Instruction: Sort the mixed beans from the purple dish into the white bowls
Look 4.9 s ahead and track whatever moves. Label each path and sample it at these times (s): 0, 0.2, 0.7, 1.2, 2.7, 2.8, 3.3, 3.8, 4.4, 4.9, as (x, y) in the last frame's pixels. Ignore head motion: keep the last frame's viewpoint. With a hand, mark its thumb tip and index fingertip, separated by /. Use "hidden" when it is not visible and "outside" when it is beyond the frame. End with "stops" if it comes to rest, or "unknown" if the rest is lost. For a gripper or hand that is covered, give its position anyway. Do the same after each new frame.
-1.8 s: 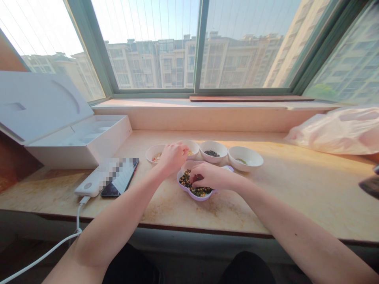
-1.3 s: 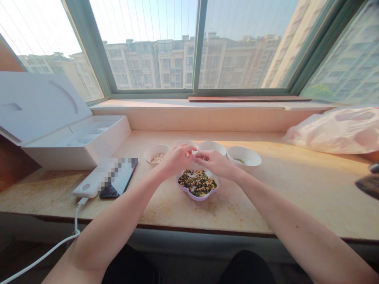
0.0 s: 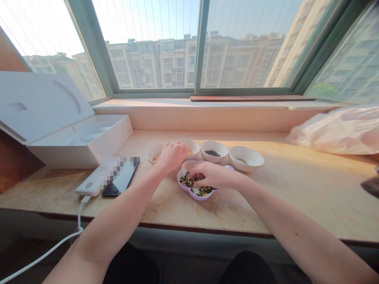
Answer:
green mung bean: hidden hidden (192, 173) (200, 154) (240, 153) (240, 153) hidden hidden hidden hidden
green mung bean: hidden hidden hidden hidden hidden hidden (204, 169) (200, 157) (232, 150) (239, 156)
left hand: (186, 149)/(187, 154) (187, 150)/(187, 155) (188, 150)/(188, 154) (191, 149)/(192, 156) (199, 183)/(201, 186) (200, 183)/(201, 187) (203, 169)/(202, 174) (199, 156)/(197, 162) (203, 191)/(204, 180) (195, 182)/(200, 186)
right hand: (195, 186)/(195, 187) (196, 183)/(194, 186) (191, 173)/(198, 179) (197, 152)/(206, 167) (239, 159)/(240, 158) (239, 158)/(240, 157) (226, 147)/(226, 150) (197, 158)/(202, 167) (232, 152)/(235, 157) (241, 160)/(244, 163)

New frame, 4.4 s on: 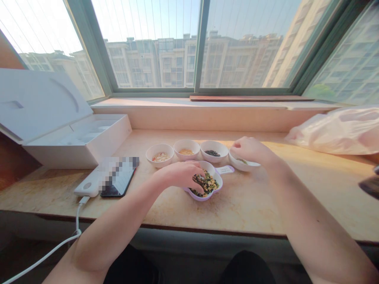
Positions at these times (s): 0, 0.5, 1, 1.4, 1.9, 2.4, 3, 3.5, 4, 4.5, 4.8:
green mung bean: (232, 150) (238, 156) hidden hidden hidden hidden hidden hidden hidden hidden hidden
yellow soybean: hidden hidden hidden hidden hidden hidden (190, 181) (197, 154) (198, 150) hidden hidden
left hand: (203, 191)/(204, 181) (194, 183)/(199, 186) (195, 182)/(197, 185) (193, 155)/(193, 161) (187, 149)/(185, 153) (187, 150)/(186, 157) (189, 151)/(187, 159) (195, 150)/(198, 154) (198, 152)/(199, 155) (186, 149)/(185, 155) (187, 149)/(187, 154)
right hand: (231, 152)/(235, 157) (240, 160)/(244, 163) (238, 154)/(240, 156) (217, 148)/(216, 149) (190, 190)/(183, 183) (191, 186)/(190, 189) (191, 183)/(191, 183) (193, 154)/(197, 162) (196, 152)/(198, 162) (196, 191)/(194, 188) (199, 187)/(195, 189)

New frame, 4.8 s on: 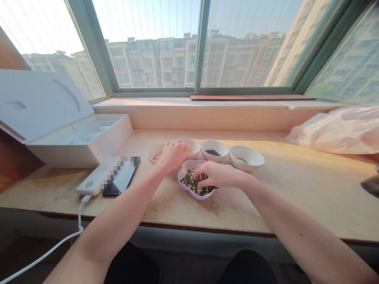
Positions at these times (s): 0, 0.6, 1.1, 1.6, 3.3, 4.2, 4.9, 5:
black bean: hidden hidden hidden hidden hidden (196, 175) (210, 142) (213, 143)
left hand: (188, 148)/(187, 153) (188, 148)/(188, 152) (191, 149)/(194, 153) (202, 154)/(204, 155) (186, 149)/(186, 153) (188, 148)/(188, 152) (203, 167)/(203, 169) (206, 180)/(204, 177)
right hand: (199, 186)/(196, 188) (201, 180)/(193, 183) (198, 167)/(194, 162) (198, 151)/(196, 144) unknown

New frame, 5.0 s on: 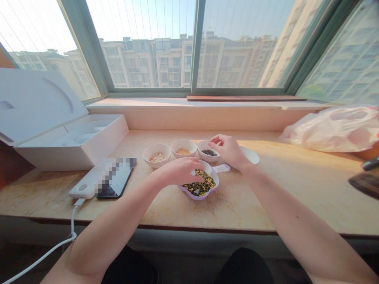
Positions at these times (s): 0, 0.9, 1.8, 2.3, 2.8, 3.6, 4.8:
black bean: hidden (201, 178) (197, 156) (209, 148) (208, 148) hidden hidden
left hand: (203, 180)/(201, 177) (198, 179)/(201, 182) (196, 157)/(195, 160) (188, 172)/(193, 178) (185, 172)/(194, 177) (189, 173)/(189, 180) (185, 154)/(185, 157)
right hand: (207, 143)/(209, 146) (213, 146)/(210, 145) (194, 156)/(198, 163) (210, 148)/(207, 150) (208, 149)/(205, 149) (205, 151)/(201, 152) (200, 157)/(195, 158)

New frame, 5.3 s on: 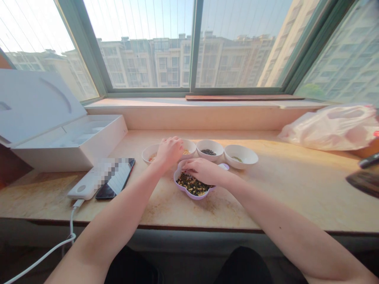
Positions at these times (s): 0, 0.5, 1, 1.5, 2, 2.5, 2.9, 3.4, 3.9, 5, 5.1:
yellow soybean: hidden hidden hidden hidden hidden hidden hidden hidden (195, 184) (196, 150) (194, 149)
left hand: (181, 146)/(181, 149) (184, 149)/(184, 153) (184, 150)/(185, 154) (186, 153)/(188, 158) (190, 149)/(193, 152) (198, 152)/(198, 154) (180, 146)/(181, 153) (184, 147)/(183, 150) (183, 147)/(184, 150) (198, 152)/(199, 154) (194, 150)/(195, 153)
right hand: (187, 172)/(181, 176) (185, 174)/(185, 179) (195, 168)/(190, 173) (195, 171)/(191, 177) (192, 161)/(198, 159) (194, 153)/(200, 149) (196, 185)/(191, 181) (197, 187)/(193, 188) (198, 186)/(192, 187) (194, 147)/(191, 148) (192, 152)/(193, 157)

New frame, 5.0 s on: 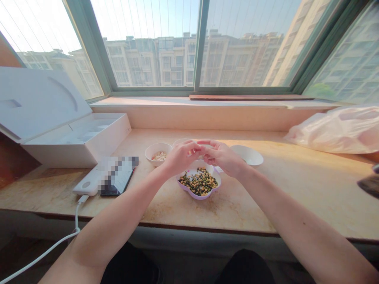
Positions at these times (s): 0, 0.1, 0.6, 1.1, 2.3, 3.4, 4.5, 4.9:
left hand: (201, 152)/(202, 154) (197, 149)/(198, 153) (185, 145)/(183, 150) (187, 147)/(186, 150) (205, 191)/(207, 184) (197, 176)/(208, 182) (180, 150)/(191, 146) (184, 147)/(189, 146)
right hand: (197, 146)/(194, 147) (195, 152)/(196, 156) (204, 192)/(214, 189) (205, 187)/(200, 190) (215, 140)/(215, 134) (244, 160)/(236, 157) (191, 195)/(183, 184) (194, 188)/(191, 189)

